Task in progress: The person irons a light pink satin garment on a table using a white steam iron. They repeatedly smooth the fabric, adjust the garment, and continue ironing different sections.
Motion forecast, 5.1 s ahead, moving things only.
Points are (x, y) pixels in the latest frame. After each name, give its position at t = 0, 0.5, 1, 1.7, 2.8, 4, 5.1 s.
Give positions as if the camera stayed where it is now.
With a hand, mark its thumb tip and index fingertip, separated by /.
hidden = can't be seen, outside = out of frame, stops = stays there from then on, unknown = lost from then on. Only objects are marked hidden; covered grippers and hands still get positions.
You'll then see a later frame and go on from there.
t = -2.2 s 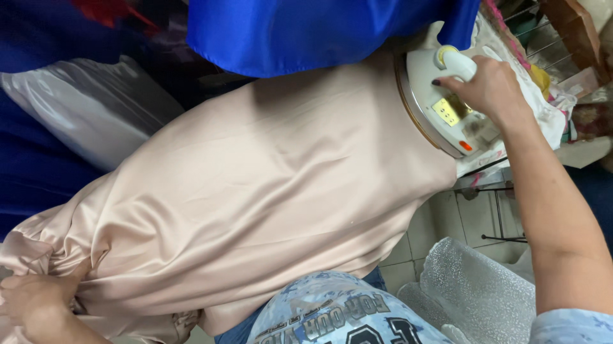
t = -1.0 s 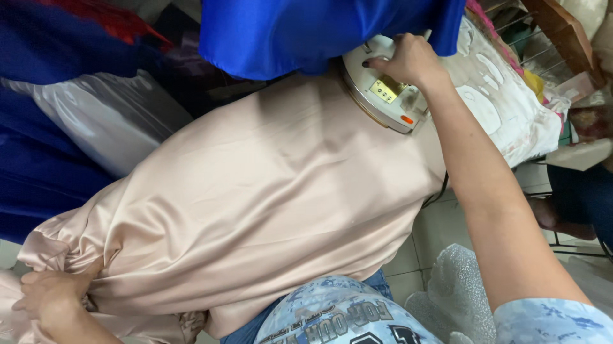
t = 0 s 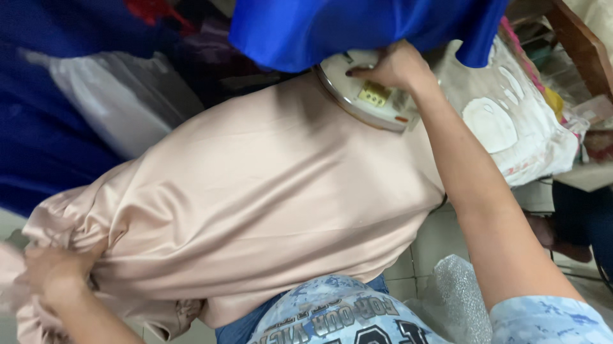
white steam iron: (369, 88) (317, 129) (284, 152) (401, 153) (327, 200) (316, 190) (347, 146)
right hand: (349, 76)/(383, 66) (298, 126)/(306, 100) (258, 147)/(277, 130) (388, 141)/(402, 122) (317, 208)/(329, 181) (298, 190)/(316, 169) (338, 159)/(353, 137)

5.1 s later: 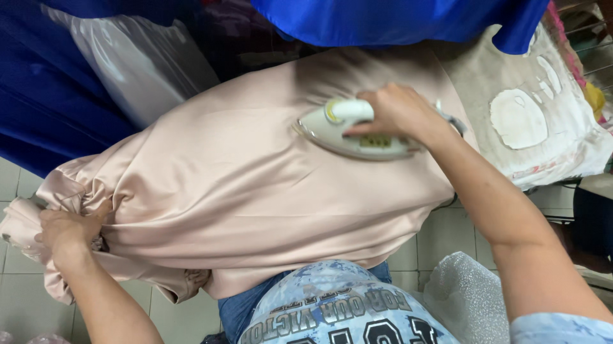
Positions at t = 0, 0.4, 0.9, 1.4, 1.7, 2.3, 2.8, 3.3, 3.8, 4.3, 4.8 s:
white steam iron: (359, 129) (345, 171) (365, 140) (449, 156) (397, 150) (230, 120) (193, 201) (253, 124) (149, 157) (233, 106) (282, 96)
light pink satin garment: (263, 177) (265, 176) (268, 179) (268, 182) (274, 177) (294, 171) (292, 166) (280, 175) (284, 168) (283, 169) (274, 175)
left hand: (111, 201)/(48, 219) (110, 201)/(52, 222) (111, 202)/(52, 222) (113, 203)/(57, 223) (118, 201)/(67, 219) (91, 199)/(53, 215) (35, 204)/(33, 210) (26, 210)/(27, 210) (39, 200)/(39, 204) (41, 202)/(40, 210) (61, 198)/(30, 201)
right hand: (349, 141)/(366, 119) (336, 191)/(337, 162) (346, 149)/(361, 120) (449, 146)/(468, 132) (386, 148)/(411, 137) (202, 128)/(214, 100) (174, 223)/(175, 191) (219, 124)/(243, 97) (117, 175)/(132, 140) (200, 112)/(217, 86) (258, 94)/(269, 69)

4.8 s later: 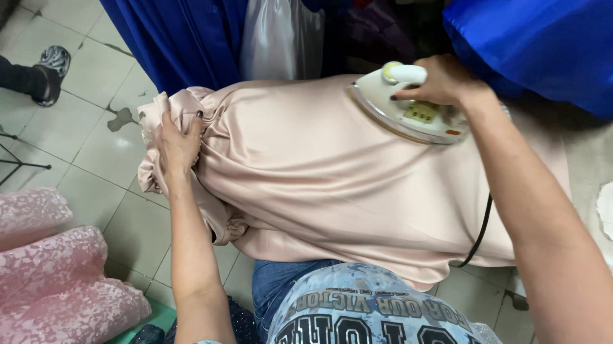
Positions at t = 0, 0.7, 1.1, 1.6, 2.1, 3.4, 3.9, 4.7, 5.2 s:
white steam iron: (412, 105) (345, 143) (415, 103) (323, 147) (286, 134) (265, 143) (363, 104) (350, 119) (428, 214)
left hand: (198, 118)/(171, 111) (198, 122)/(172, 116) (199, 122)/(174, 118) (199, 120)/(179, 120) (165, 116)/(159, 119) (179, 117)/(169, 119) (191, 126)/(181, 103) (218, 126)/(206, 114) (186, 99)/(183, 96)
right hand: (394, 95)/(409, 78) (324, 146)/(338, 121) (393, 96)/(416, 80) (308, 158)/(317, 130) (263, 143)/(278, 117) (246, 152)/(261, 129) (338, 97)/(359, 84) (332, 124)/(351, 106) (421, 221)/(428, 189)

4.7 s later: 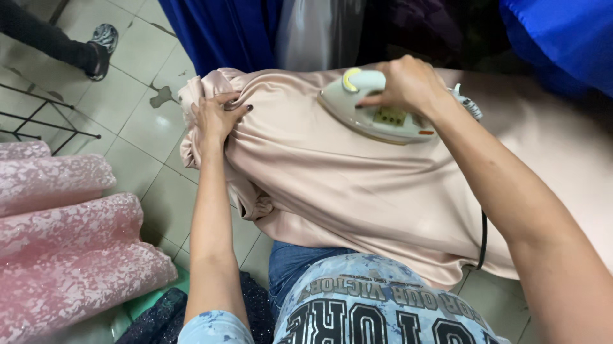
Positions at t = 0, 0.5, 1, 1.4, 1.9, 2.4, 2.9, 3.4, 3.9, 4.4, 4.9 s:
white steam iron: (381, 108) (454, 213) (403, 163) (364, 184) (320, 149) (316, 174) (314, 171) (288, 126) (276, 126) (287, 152) (319, 162)
left hand: (249, 107)/(238, 94) (221, 78)/(218, 75) (218, 91)/(217, 77) (221, 106)/(197, 93) (226, 109)/(211, 101) (241, 116)/(239, 102) (239, 102)/(237, 97) (226, 89)/(232, 90) (209, 85)/(230, 89) (210, 82)/(231, 88) (221, 89)/(234, 89)
right hand: (362, 112)/(383, 94) (445, 219)/(458, 187) (384, 165)/(399, 136) (348, 192)/(360, 168) (297, 153)/(313, 133) (302, 187)/(316, 165) (295, 183)/(312, 162) (264, 127)/(284, 109) (250, 131)/(272, 111) (264, 155)/(281, 136) (299, 169)/(318, 148)

